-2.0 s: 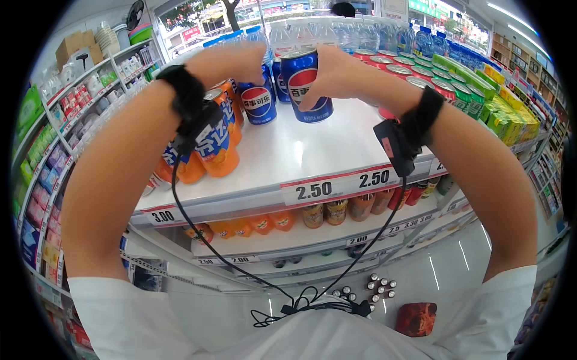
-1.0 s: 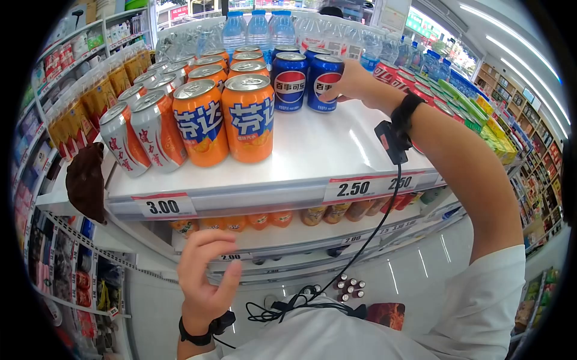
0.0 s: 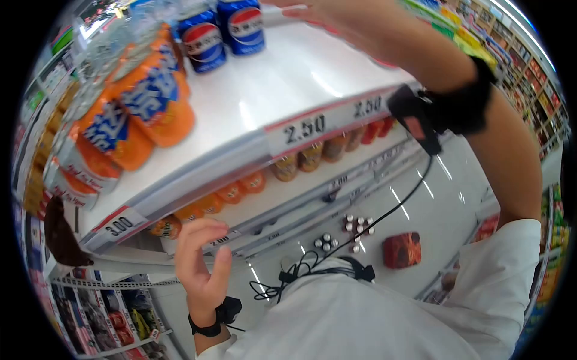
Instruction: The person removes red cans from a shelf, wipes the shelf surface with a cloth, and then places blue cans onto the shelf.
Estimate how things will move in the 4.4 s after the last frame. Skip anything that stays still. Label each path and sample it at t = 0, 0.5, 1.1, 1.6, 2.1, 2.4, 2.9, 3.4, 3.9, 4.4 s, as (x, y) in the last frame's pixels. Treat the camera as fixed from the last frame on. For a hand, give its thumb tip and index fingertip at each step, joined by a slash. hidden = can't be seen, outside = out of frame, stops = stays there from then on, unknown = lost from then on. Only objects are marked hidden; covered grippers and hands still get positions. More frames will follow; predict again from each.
blue Pepsi can: (326, 247) (326, 247) (326, 247) (322, 242) (320, 245) (335, 244) (414, 229) (459, 203) (555, 164) (216, 26)
blue Pepsi can: (334, 242) (334, 242) (334, 242) (330, 245) (330, 252) (352, 253) (429, 260) (478, 260) (501, 234) (448, 60)
left hand: (227, 246)/(221, 232) (350, 231)/(352, 224) (319, 256)/(316, 254) (322, 248)/(319, 237) (316, 251)/(313, 242) (330, 250)/(327, 240) (404, 233)/(401, 210) (453, 172)/(457, 189) (539, 140)/(503, 58) (230, 7)/(178, 7)
right hand: outside (400, 204)/(400, 200) (338, 259)/(338, 260) (324, 242)/(327, 249) (323, 254)/(327, 257) (348, 256)/(347, 261) (417, 272)/(426, 271) (486, 264)/(477, 246) (503, 242)/(496, 206) (503, 94)/(477, 21)

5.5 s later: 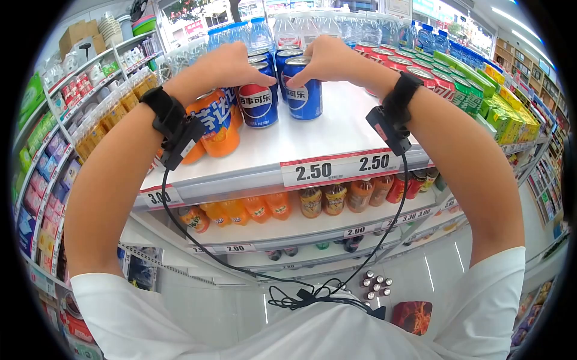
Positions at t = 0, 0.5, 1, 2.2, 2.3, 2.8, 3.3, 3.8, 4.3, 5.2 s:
left hand: (269, 84)/(237, 67) (263, 91)/(237, 68) (253, 91)/(246, 63) (265, 89)/(252, 69) (260, 91)/(252, 66) (264, 80)/(258, 52) (364, 281)/(383, 266) (353, 297)/(353, 296) (341, 296)/(343, 290) (347, 290)/(344, 283)
right hand: (294, 86)/(313, 72) (300, 86)/(296, 57) (299, 82)/(290, 56) (301, 82)/(289, 57) (300, 81)/(288, 57) (298, 81)/(287, 55) (377, 259)/(380, 242) (364, 312)/(364, 310) (348, 314)/(351, 313) (353, 299)/(359, 296)

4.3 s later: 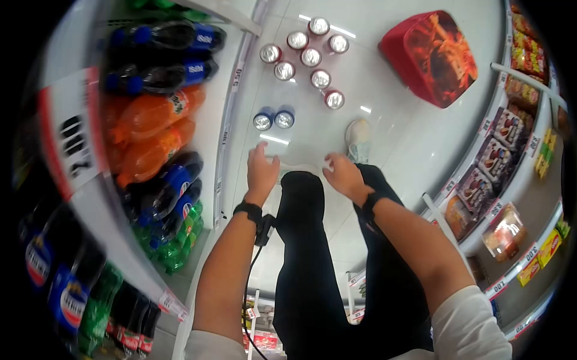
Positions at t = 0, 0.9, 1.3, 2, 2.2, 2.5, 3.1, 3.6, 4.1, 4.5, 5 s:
blue Pepsi can: (263, 120) (265, 127) (284, 184) hidden hidden hidden hidden hidden hidden hidden hidden
blue Pepsi can: (285, 118) (299, 119) (461, 137) hidden hidden hidden hidden hidden hidden hidden hidden
left hand: (276, 156)/(266, 141) (272, 129)/(255, 121) (291, 215)/(232, 172) unknown
right hand: (325, 167)/(327, 157) (301, 129)/(304, 109) (449, 166)/(463, 109) unknown

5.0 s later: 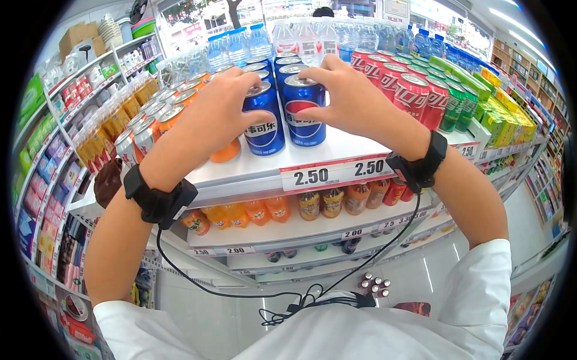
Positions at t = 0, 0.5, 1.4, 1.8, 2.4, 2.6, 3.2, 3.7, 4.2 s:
left hand: (268, 114)/(257, 85) (268, 114)/(257, 86) (266, 118)/(260, 82) (274, 143)/(281, 114) (253, 314)/(250, 317) (255, 302)/(252, 305) (264, 276)/(262, 281) (260, 276)/(260, 282) (249, 286)/(252, 293)
right hand: (303, 114)/(304, 77) (307, 112)/(301, 77) (308, 111)/(304, 73) (312, 111)/(311, 72) (348, 283)/(361, 281) (346, 286)/(348, 278) (347, 290)/(347, 282) (346, 287)/(345, 281) (341, 285)/(340, 279)

